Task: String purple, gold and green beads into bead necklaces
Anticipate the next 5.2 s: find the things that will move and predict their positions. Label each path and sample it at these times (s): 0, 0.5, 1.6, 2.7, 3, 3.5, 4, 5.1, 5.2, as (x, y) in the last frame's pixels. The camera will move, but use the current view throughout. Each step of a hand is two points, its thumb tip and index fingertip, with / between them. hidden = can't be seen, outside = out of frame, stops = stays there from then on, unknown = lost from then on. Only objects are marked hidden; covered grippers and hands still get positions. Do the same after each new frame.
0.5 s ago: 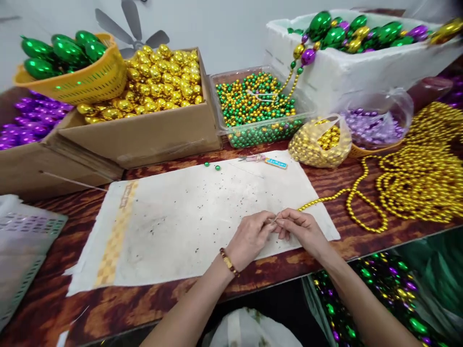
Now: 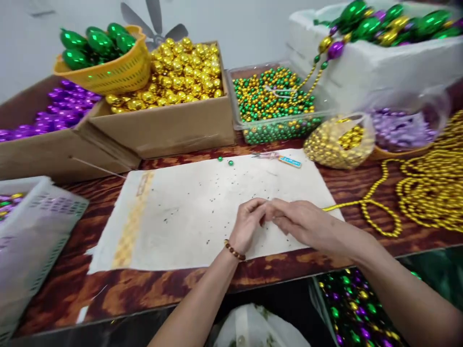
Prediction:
long gold bead strand: (363, 201) (362, 206) (359, 205) (354, 204) (352, 205) (353, 204) (353, 206) (364, 207) (364, 205)
thin white thread: (134, 180) (160, 188) (179, 182) (175, 181) (173, 183) (172, 183) (171, 189) (117, 183) (120, 185)
left hand: (272, 204)/(277, 210) (278, 205)/(283, 210) (286, 197)/(288, 198) (278, 196)/(282, 200) (278, 195)/(280, 202) (280, 197)/(281, 206) (291, 204)/(293, 211) (285, 208)/(283, 217) (290, 212)/(283, 221)
right hand: (282, 218)/(275, 221) (290, 192)/(284, 192) (296, 198)/(286, 188) (283, 193)/(277, 194) (280, 191)/(278, 195) (295, 176)/(298, 182) (309, 176)/(316, 183) (283, 213)/(283, 209) (286, 216)/(285, 211)

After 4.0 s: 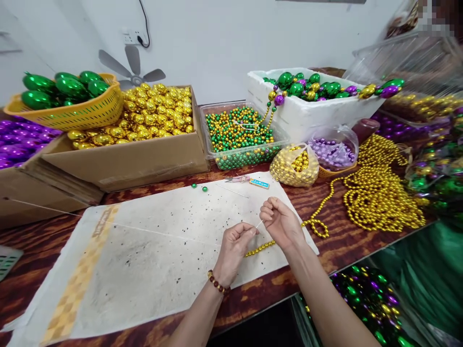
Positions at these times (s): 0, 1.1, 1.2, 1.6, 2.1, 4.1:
long gold bead strand: (311, 222) (322, 225) (322, 224) (328, 227) (318, 235) outside
thin white thread: (134, 228) (68, 233) (71, 235) (60, 246) (29, 248) (56, 236)
left hand: (256, 228)/(260, 235) (250, 234)/(250, 242) (254, 237)/(250, 247) (250, 244)/(239, 256) (224, 240)/(212, 257) outside
right hand: (268, 201)/(275, 206) (250, 238)/(248, 235) (252, 241)/(250, 237) (259, 258)/(256, 245) (266, 259)/(262, 260) unknown

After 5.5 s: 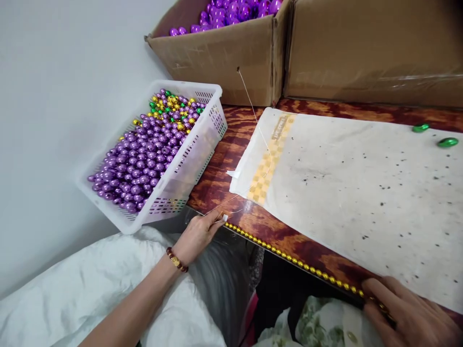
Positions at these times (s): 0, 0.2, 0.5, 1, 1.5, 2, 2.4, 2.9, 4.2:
long gold bead strand: (354, 289) (356, 289) outside outside outside outside outside outside hidden
thin white thread: (257, 120) (260, 122) (257, 104) (257, 106) (257, 105) (257, 105) (257, 106) (258, 105) (280, 99)
left hand: (225, 221)/(226, 224) (225, 221)/(226, 221) (225, 221)/(222, 213) (222, 219)/(220, 211) (222, 219)/(220, 212) (222, 220)/(221, 212) (222, 220)/(220, 213) (223, 219)/(221, 212) (280, 190)/(276, 180)

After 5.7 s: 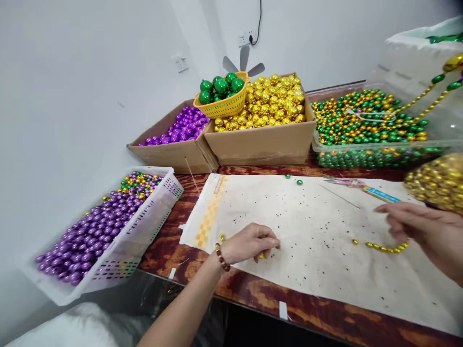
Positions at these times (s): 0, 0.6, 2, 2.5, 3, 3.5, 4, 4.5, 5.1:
long gold bead strand: (394, 250) (433, 231) outside stops
short gold bead strand: (222, 238) (229, 219) (199, 183) (184, 199) (196, 188) stops
pink thread snips: (347, 183) (347, 183) (347, 183) (347, 183) (347, 183) (347, 183) (344, 174) (348, 167) (341, 204)
thin white thread: (304, 234) (330, 219) (290, 202) (294, 219) (299, 204) (276, 204) (263, 200) (263, 211) (262, 207)
left hand: (283, 243)/(281, 252) (281, 226)/(282, 216) (211, 201)/(213, 205) (184, 214)/(183, 219) unknown
right hand: (390, 208)/(383, 210) (407, 210)/(400, 214) unknown

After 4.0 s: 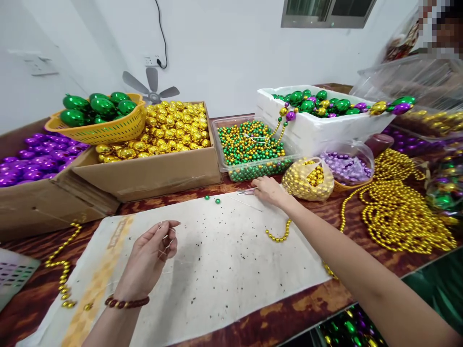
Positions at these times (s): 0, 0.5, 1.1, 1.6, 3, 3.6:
pink thread snips: (248, 191) (248, 186) (248, 220) (246, 220) (219, 218) hidden
thin white thread: (165, 249) (165, 264) (159, 262) (155, 263) (159, 273) (163, 270)
left hand: (172, 224)/(179, 224) (170, 227)/(179, 226) (167, 228)/(177, 227) (160, 238)/(171, 239) (161, 254)/(173, 242) (148, 246)/(157, 233)
right hand: (254, 192)/(255, 187) (254, 190)/(252, 186) (251, 221)/(251, 221) (249, 220)/(251, 225) (227, 220)/(226, 214) (267, 201)/(267, 197)

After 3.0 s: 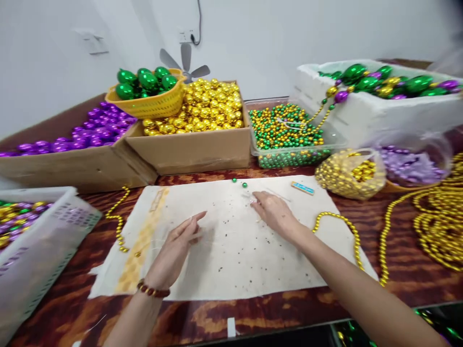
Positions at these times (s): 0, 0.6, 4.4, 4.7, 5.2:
pink thread snips: (253, 198) hidden (306, 194) stops
long metal needle: (277, 195) (277, 195) (277, 195) (277, 195) (287, 194)
thin white thread: (197, 236) (202, 234) hidden (273, 261) (281, 257)
left hand: (200, 220)/(207, 213) (191, 211)/(196, 202) outside (258, 211)/(261, 211) (287, 196)/(287, 197)
right hand: (257, 201)/(256, 195) (300, 190)/(299, 185) (315, 276)/(312, 274) (316, 265)/(311, 273) (323, 272)/(319, 285)

